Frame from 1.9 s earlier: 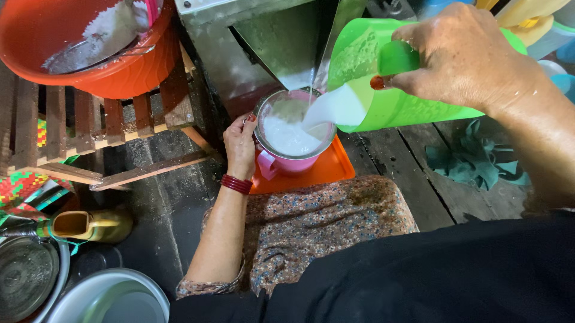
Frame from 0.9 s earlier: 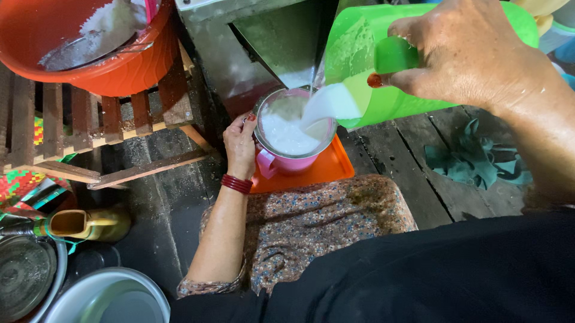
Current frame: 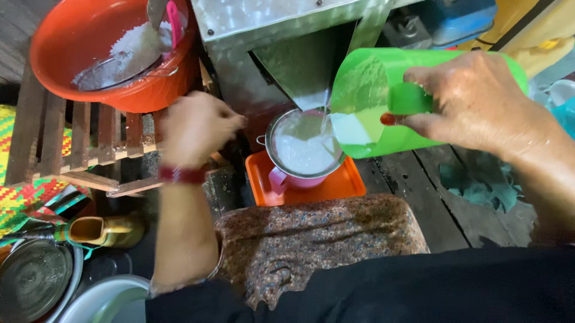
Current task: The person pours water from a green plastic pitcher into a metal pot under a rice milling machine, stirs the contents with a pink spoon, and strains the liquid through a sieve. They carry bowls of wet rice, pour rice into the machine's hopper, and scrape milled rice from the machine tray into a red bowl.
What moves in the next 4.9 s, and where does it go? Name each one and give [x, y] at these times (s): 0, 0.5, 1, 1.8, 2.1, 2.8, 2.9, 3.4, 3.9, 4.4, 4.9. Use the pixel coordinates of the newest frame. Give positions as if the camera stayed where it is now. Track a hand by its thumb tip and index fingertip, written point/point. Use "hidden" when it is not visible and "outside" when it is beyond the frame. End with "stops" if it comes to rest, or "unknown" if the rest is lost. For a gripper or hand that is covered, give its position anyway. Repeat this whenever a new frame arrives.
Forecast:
green plastic pitcher: [409, 100] [409, 105] [399, 108] [401, 111] [400, 101] [402, 93] [402, 90] [414, 77] [427, 89] [443, 116] [408, 147]
pink plastic spoon: [174, 25] hidden hidden [87, 84] [131, 103] [238, 139] [237, 139] [250, 136] [257, 136] [293, 145] [356, 134]
left hand: [220, 109]/[213, 115] [195, 29]/[179, 25] unknown
right hand: [404, 120]/[412, 85] [402, 126]/[411, 97] [390, 130]/[400, 100] [380, 139]/[394, 116] [377, 133]/[395, 113] [373, 133]/[394, 114] [374, 134]/[394, 119] [378, 147]/[387, 124] [364, 158]/[366, 151] [471, 138]/[475, 137] [437, 157]/[434, 156]

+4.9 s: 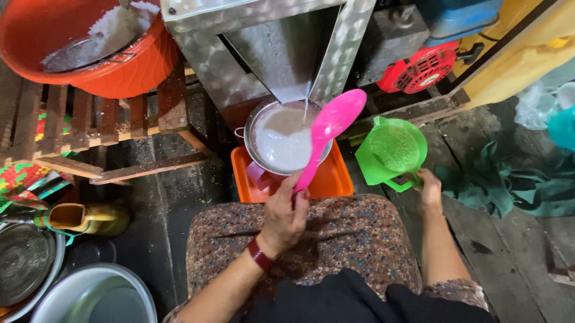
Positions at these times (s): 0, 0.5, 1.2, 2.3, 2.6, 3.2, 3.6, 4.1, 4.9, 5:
green plastic pitcher: [392, 153] [350, 173] stops
pink plastic spoon: [325, 135] [359, 132] [307, 126] [288, 109] [288, 141] [293, 136] [289, 142] [298, 145] [292, 128] [284, 117]
left hand: [302, 191]/[301, 172] [346, 201]/[340, 177] [227, 131]/[234, 130] [226, 133]/[233, 133] [226, 134]/[233, 133] [226, 134]/[232, 133] [227, 136]/[233, 135] stops
right hand: [422, 166]/[419, 164] [346, 180]/[347, 153] [338, 146]/[324, 130] [322, 131]/[304, 116] [332, 144]/[308, 132] [343, 144]/[317, 137] [327, 163]/[310, 144] [356, 169]/[327, 155] [326, 150]/[311, 135] [320, 146]/[305, 131]

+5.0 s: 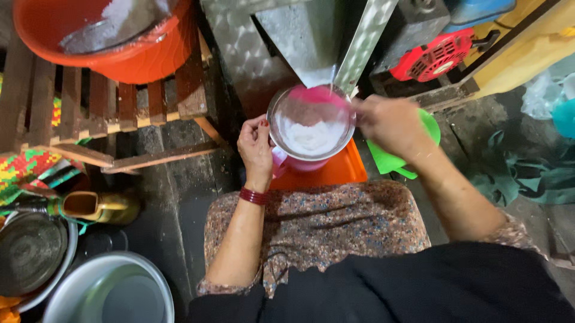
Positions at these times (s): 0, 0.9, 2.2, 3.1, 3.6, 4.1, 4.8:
pink plastic spoon: [325, 97] [317, 129] [321, 137] [339, 140] [368, 140] [238, 32] [114, 11]
metal sieve with long wire handle: [106, 34] [106, 34] [106, 34] [106, 34] [106, 34] [108, 16] [46, 12]
left hand: [263, 121]/[267, 120] [263, 121]/[266, 121] [268, 122]/[264, 124] [260, 116]/[246, 109] [126, 55]/[90, 5] outside outside
right hand: [360, 125]/[345, 111] [365, 148]/[340, 130] [348, 144]/[329, 133] [368, 152]/[352, 148] [393, 158]/[394, 179] [282, 54]/[269, 67] [130, 31]/[117, 3]

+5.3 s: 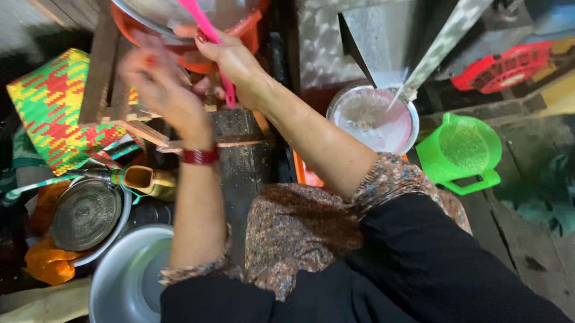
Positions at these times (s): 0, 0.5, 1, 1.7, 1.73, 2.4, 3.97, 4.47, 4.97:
pink plastic spoon: [203, 25] [173, 5] outside outside outside outside [500, 142] [530, 109] [451, 118]
metal sieve with long wire handle: [180, 13] [193, 4] outside outside outside outside [496, 144] [499, 135] [499, 135]
left hand: [148, 55]/[151, 52] [173, 75]/[181, 61] [180, 65]/[185, 51] [160, 50]/[167, 48] [155, 49]/[159, 44] [143, 49]/[138, 42] outside/[441, 313] unknown
right hand: [205, 42]/[191, 40] [197, 63]/[186, 49] [204, 40]/[195, 41] outside/[191, 8] outside/[197, 6] [256, 42]/[253, 50] [499, 164]/[505, 169] [530, 139]/[530, 134] [467, 145]/[464, 143]

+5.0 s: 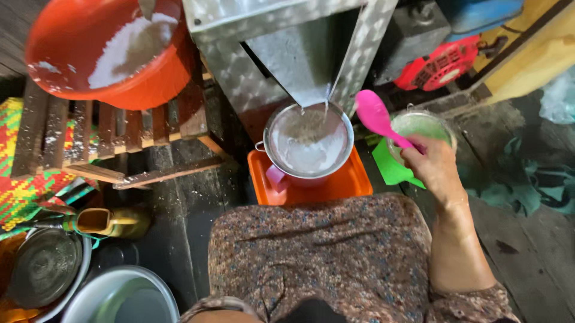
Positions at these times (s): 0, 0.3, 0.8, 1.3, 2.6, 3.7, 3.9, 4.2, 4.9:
pink plastic spoon: [383, 124] [353, 136] [336, 151] [327, 113] [319, 149] [329, 142] [331, 133] [324, 120] [314, 147]
left hand: outside [321, 282]/[326, 278] [253, 142]/[250, 136] [269, 156]/[263, 140] [272, 158]/[271, 140] stops
right hand: [400, 150]/[400, 147] [388, 164]/[374, 136] [386, 167]/[352, 147] [352, 142]/[342, 125] [358, 165]/[337, 144] [365, 162]/[342, 146] [372, 160]/[347, 136] [359, 153]/[339, 126] [347, 162]/[332, 144]

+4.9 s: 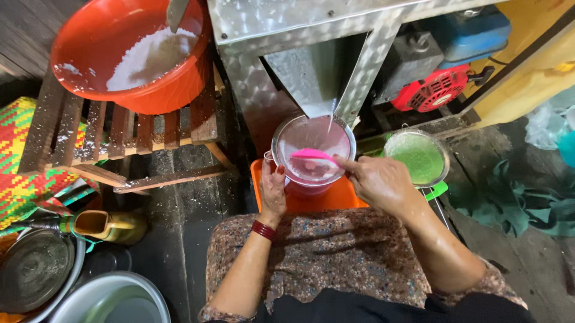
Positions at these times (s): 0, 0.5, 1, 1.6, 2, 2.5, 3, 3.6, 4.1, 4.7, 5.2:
pink plastic spoon: [320, 156] [378, 138] [475, 165] [462, 142] [458, 161] [472, 163] [456, 144] [322, 159] [314, 160] [293, 57] [353, 113]
right hand: [351, 171]/[337, 154] [400, 168]/[401, 154] [458, 188]/[459, 186] [445, 165]/[451, 163] [445, 180]/[446, 182] [457, 182]/[453, 181] [450, 166]/[443, 163] [353, 172]/[335, 153] [353, 173]/[333, 155] [326, 84]/[308, 56] [383, 153]/[372, 121]

